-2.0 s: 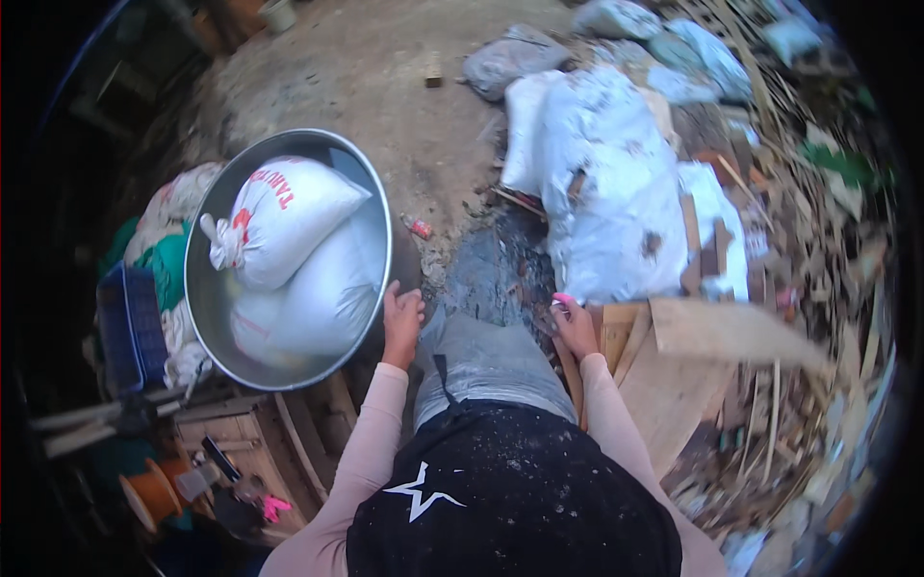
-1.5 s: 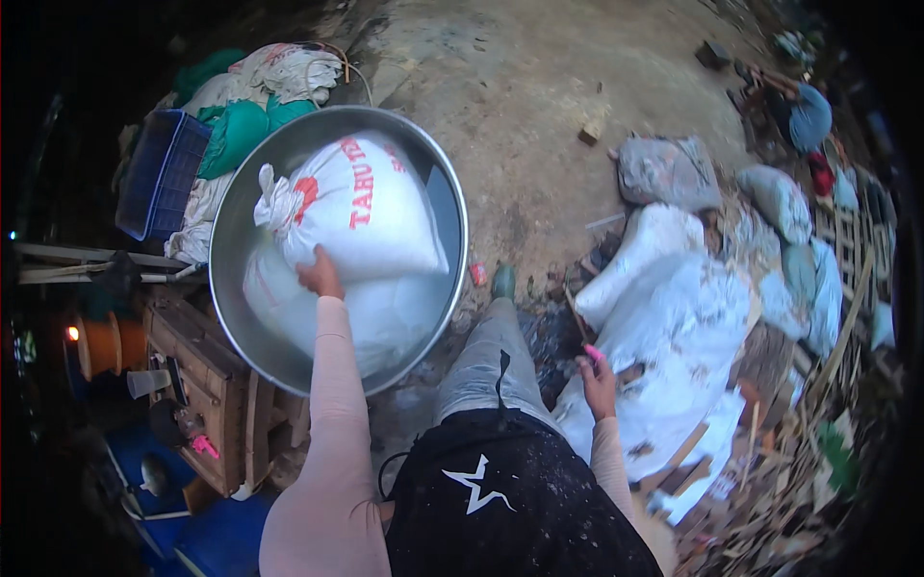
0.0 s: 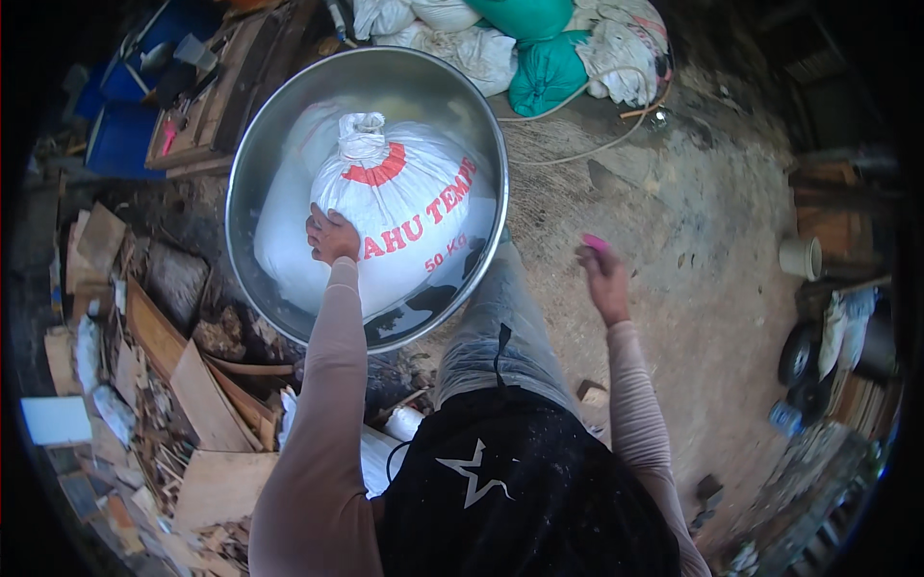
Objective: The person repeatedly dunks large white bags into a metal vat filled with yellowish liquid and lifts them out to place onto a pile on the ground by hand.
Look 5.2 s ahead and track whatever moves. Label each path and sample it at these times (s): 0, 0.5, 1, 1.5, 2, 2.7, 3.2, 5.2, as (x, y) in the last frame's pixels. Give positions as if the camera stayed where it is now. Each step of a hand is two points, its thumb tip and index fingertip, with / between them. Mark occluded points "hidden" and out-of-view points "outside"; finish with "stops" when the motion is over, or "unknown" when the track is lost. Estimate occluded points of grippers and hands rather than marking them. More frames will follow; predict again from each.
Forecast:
white sack printed TAHU TEMPE: (397, 209) (385, 211) (388, 207) (392, 212) (389, 193) (396, 211) (399, 210) (625, 95)
knife with pink handle: (595, 244) (420, 149) (398, 141) (395, 137) (418, 160) (434, 183) (433, 200) (674, 91)
left hand: (334, 207)/(312, 203) (336, 232)/(309, 228) (373, 184)/(339, 173) (370, 181)/(344, 171) (385, 230)/(357, 202) (397, 255)/(381, 242) (391, 257)/(383, 255) (602, 99)/(602, 98)
right hand: (587, 252)/(586, 235) (424, 157)/(419, 149) (402, 165)/(394, 142) (396, 155)/(395, 140) (418, 179)/(421, 163) (435, 210)/(437, 181) (442, 226)/(437, 198) (666, 102)/(672, 97)

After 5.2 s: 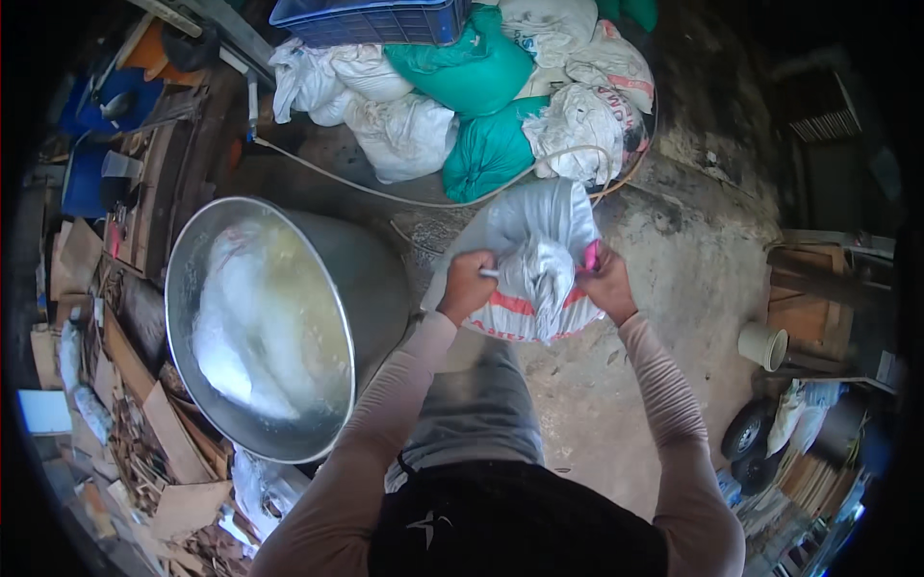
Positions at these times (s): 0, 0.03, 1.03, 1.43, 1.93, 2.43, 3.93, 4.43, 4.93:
white sack printed TAHU TEMPE: (523, 257) (520, 258) (472, 246) stops
knife with pink handle: (592, 255) (585, 256) (510, 249) (537, 321) (429, 335) (226, 345) (248, 287) (285, 287) (204, 368)
left hand: (482, 276)/(478, 277) (483, 279)/(480, 279) (447, 283)/(439, 268) (441, 355)/(442, 348) (286, 392)/(287, 384) (227, 373)/(228, 378) (231, 382)/(237, 388) (244, 382)/(242, 386) (266, 388)/(264, 389)
right hand: (574, 272)/(585, 265) (570, 274)/(581, 268) (512, 258)/(511, 245) (529, 329)/(530, 318) (415, 342)/(414, 328) (233, 355)/(227, 345) (244, 312)/(249, 283) (279, 308)/(284, 282) (215, 375)/(198, 358)

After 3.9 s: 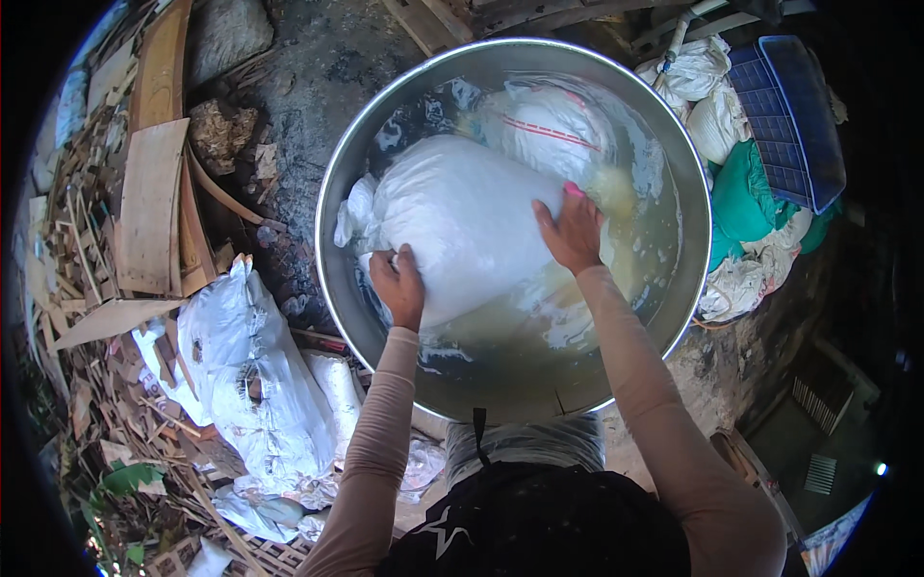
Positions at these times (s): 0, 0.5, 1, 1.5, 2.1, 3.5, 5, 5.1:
white sack with red round logo: (462, 224) (472, 241) (468, 246) (467, 247) (479, 268) (458, 235) (505, 293) (506, 295)
knife with pink handle: (572, 190) (599, 233) (434, 223) (441, 201) (528, 282) hidden (579, 313) (591, 306)
left hand: (405, 246)/(399, 257) (461, 282)/(438, 276) (501, 320)/(473, 306) (481, 317)/(460, 302) (449, 321)/(408, 279) (356, 298)/(356, 274) (422, 343)/(425, 309) (428, 328)/(420, 296)
right hand: (535, 204)/(567, 183) (570, 241)/(594, 223) (450, 251)/(445, 202) (441, 243)/(447, 207) (505, 311)/(526, 285) (496, 341)/(503, 331) (567, 341)/(577, 320) (580, 335)/(590, 314)

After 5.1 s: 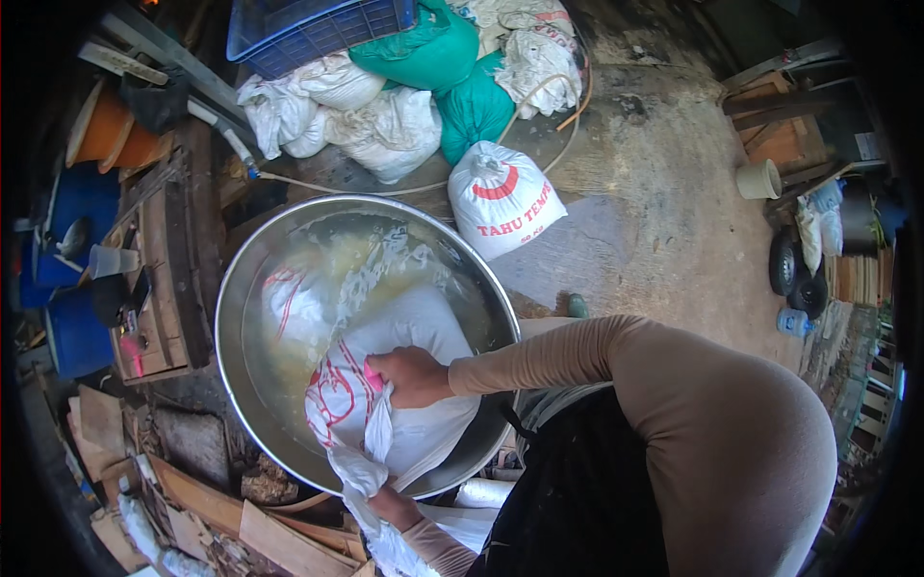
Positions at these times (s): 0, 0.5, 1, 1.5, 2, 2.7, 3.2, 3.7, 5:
white sack with red round logo: (397, 389) (369, 415) (574, 228) (611, 213) (516, 187) stops
white sack with red animal logo and blue lettering: (296, 306) (296, 306) (296, 306) (296, 306) (296, 306) (296, 306) (296, 306) (296, 306) (315, 316)
knife with pink handle: (372, 375) (350, 405) (769, 131) (689, 179) (581, 83) (555, 277) (450, 328) (421, 325) (446, 236)
left hand: (374, 467)/(357, 459) (311, 560)/(264, 544) (519, 316)/(446, 223) (588, 209)/(587, 196) (468, 150)/(440, 138) (495, 392)/(492, 386) (401, 404)/(400, 405) (359, 354)/(340, 369) (342, 339)/(334, 348)
right hand: (396, 389)/(381, 376) (392, 438)/(377, 415) (752, 177)/(775, 164) (678, 195)/(689, 183) (560, 102)/(563, 81) (562, 283)/(554, 276) (453, 336)/(448, 327) (427, 333)/(422, 324) (461, 266)/(436, 223)

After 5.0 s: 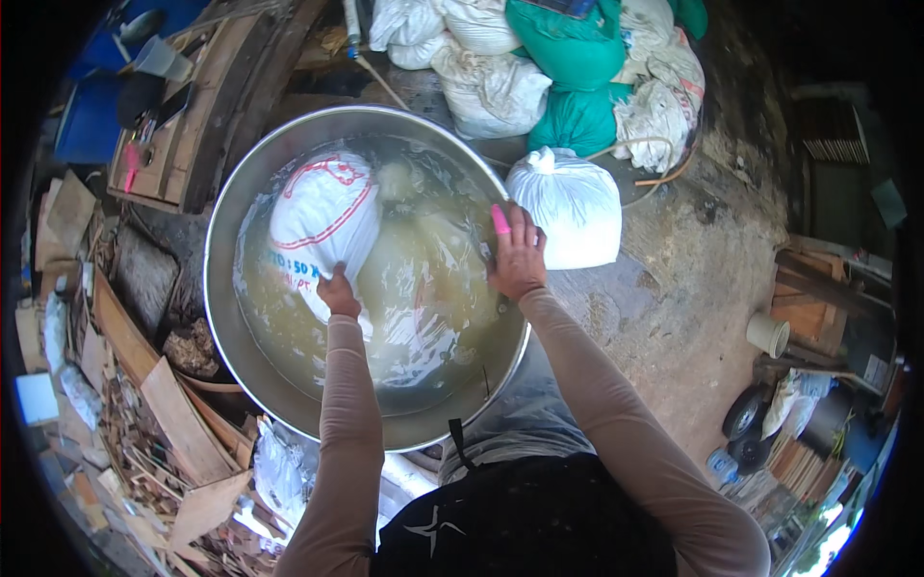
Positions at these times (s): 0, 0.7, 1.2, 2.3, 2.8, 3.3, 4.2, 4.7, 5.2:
white sack with red animal logo and blue lettering: (325, 224) (317, 269) (318, 282) (325, 287) (311, 299) (315, 290) (342, 316) (351, 299) (355, 310)
knife with pink handle: (500, 221) (486, 215) (489, 218) (320, 260) (288, 211) (304, 236) (418, 330) (438, 230) hidden
left hand: (338, 260)/(323, 264) (355, 313)/(336, 307) (363, 313)/(354, 312) (391, 304)/(378, 295) (385, 314)/(387, 307) (402, 329)/(408, 326) (282, 317)/(293, 316) (274, 346)/(281, 340) (278, 372)/(285, 360)
right hand: (495, 255)/(499, 203) (482, 253)/(486, 201) (476, 254)/(488, 202) (313, 290)/(315, 250) (280, 245)/(285, 213) (291, 267)/(308, 229) (417, 342)/(428, 325) (408, 239)/(436, 231) (390, 226)/(418, 242)

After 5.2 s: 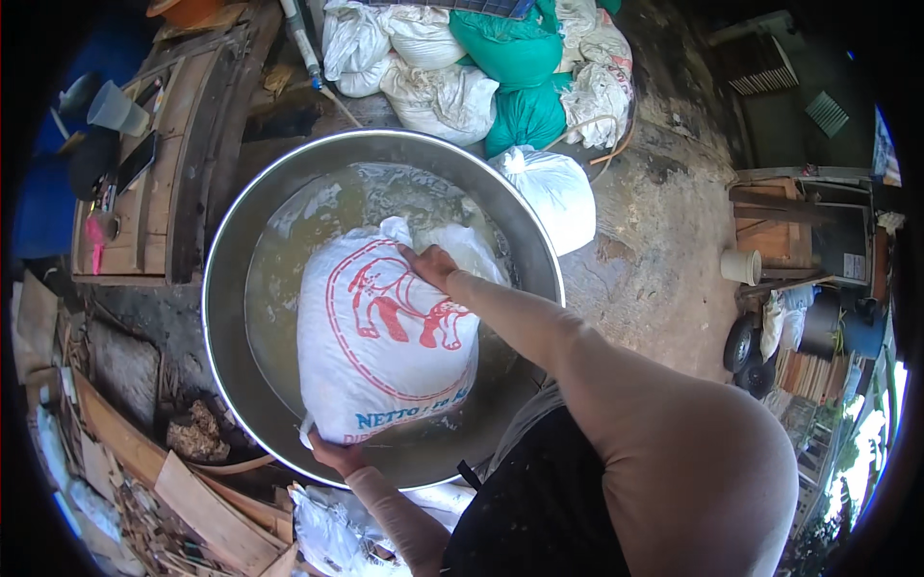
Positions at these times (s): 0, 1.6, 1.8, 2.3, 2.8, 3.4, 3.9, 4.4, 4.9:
white sack with red animal logo and blue lettering: (387, 335) (727, 226) (692, 208) (604, 202) (538, 204) (561, 197) stops
white sack with red curved stripe: (469, 252) (469, 252) (469, 252) (469, 252) (469, 252) (469, 252) (469, 252) (412, 327) (445, 312)
knife with pink handle: hidden hidden hidden hidden hidden (550, 244) (526, 280) (502, 309) (537, 300)
left hand: (315, 423)/(317, 409) (713, 308)/(706, 295) (691, 256)/(681, 238) (587, 286)/(576, 278) (586, 390)/(577, 388) (480, 407)/(480, 402) (398, 379)/(399, 386) (395, 402)/(390, 400) (416, 392)/(410, 392)
right hand: (402, 242)/(428, 255) (755, 189)/(744, 171) (726, 178)/(714, 175) (631, 152)/(626, 158) (544, 153)/(560, 144) (548, 266)/(542, 242) (525, 303)/(521, 275) (518, 320)/(512, 297) (536, 316)/(533, 297)

